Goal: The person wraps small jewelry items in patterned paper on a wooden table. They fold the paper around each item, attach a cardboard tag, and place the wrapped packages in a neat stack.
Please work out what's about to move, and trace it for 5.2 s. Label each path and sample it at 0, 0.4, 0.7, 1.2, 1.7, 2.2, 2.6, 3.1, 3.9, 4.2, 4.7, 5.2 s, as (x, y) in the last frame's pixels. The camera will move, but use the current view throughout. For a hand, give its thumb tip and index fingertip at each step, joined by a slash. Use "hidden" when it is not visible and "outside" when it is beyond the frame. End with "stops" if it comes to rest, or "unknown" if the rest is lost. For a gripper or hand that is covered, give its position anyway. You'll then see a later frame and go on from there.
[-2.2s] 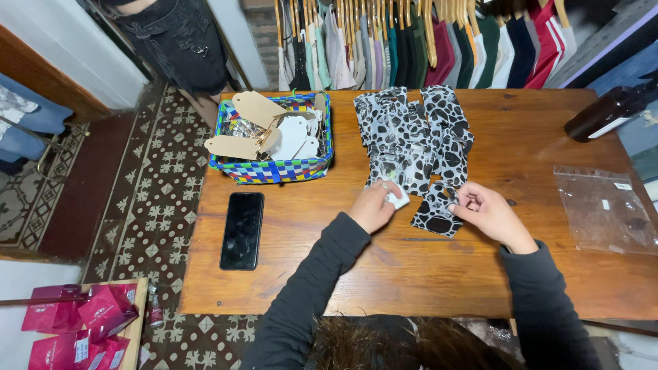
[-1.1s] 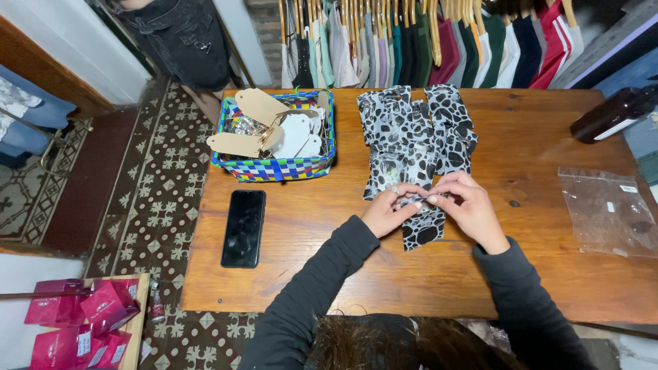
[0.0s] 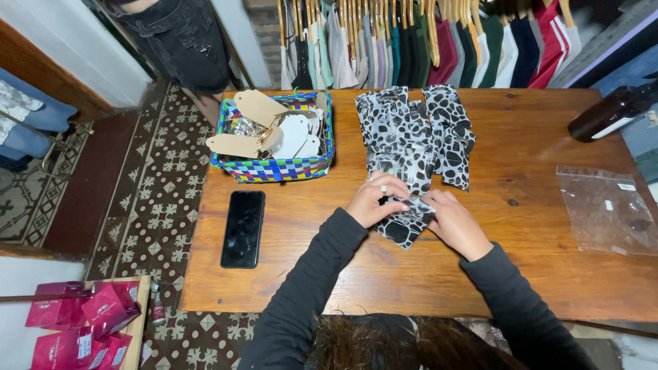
white cardboard tag: (424, 206) (445, 185) (431, 191) (418, 193) (418, 197) (408, 207) (414, 196) (421, 183) (427, 185) (429, 181) (413, 203) (410, 203)
left hand: (410, 207)/(408, 199) (410, 203)/(412, 198) (411, 200)/(412, 196) (411, 198)/(407, 193) (413, 198)/(407, 195) (406, 192)/(399, 190) (395, 181)/(392, 181) (408, 186)/(402, 166) (405, 197)/(410, 196) (404, 196)/(410, 193) (405, 188)/(410, 187) (405, 186)/(409, 185)
right hand: (422, 222)/(418, 209) (454, 188)/(454, 177) (437, 193)/(433, 179) (416, 199)/(413, 183) (417, 202)/(419, 195) (416, 191)/(405, 189) (400, 210)/(401, 177) (427, 190)/(433, 166) (438, 178)/(438, 173) (442, 177)/(443, 172) (423, 192)/(420, 188) (423, 197)/(419, 184)

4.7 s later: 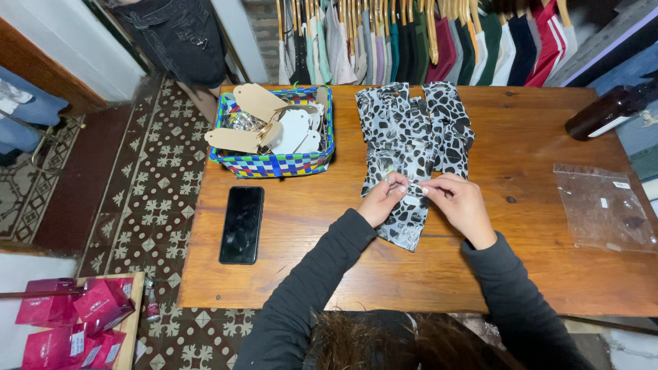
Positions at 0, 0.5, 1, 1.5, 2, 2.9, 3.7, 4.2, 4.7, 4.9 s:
left hand: (404, 185)/(409, 184) (404, 183)/(408, 182) (407, 183)/(404, 168) (417, 198)/(419, 166) (418, 192)/(419, 185) (408, 186)/(415, 187) (461, 254)/(468, 217) (456, 245)/(456, 219) (359, 180)/(410, 166) (359, 175)/(402, 159)
right hand: (423, 189)/(420, 184) (423, 193)/(419, 180) (418, 200)/(425, 198) (422, 195)/(428, 192) (432, 196)/(435, 167) (455, 193)/(455, 196) (420, 227)/(416, 208) (414, 238)/(408, 221) (500, 190)/(439, 170) (500, 185)/(437, 165)

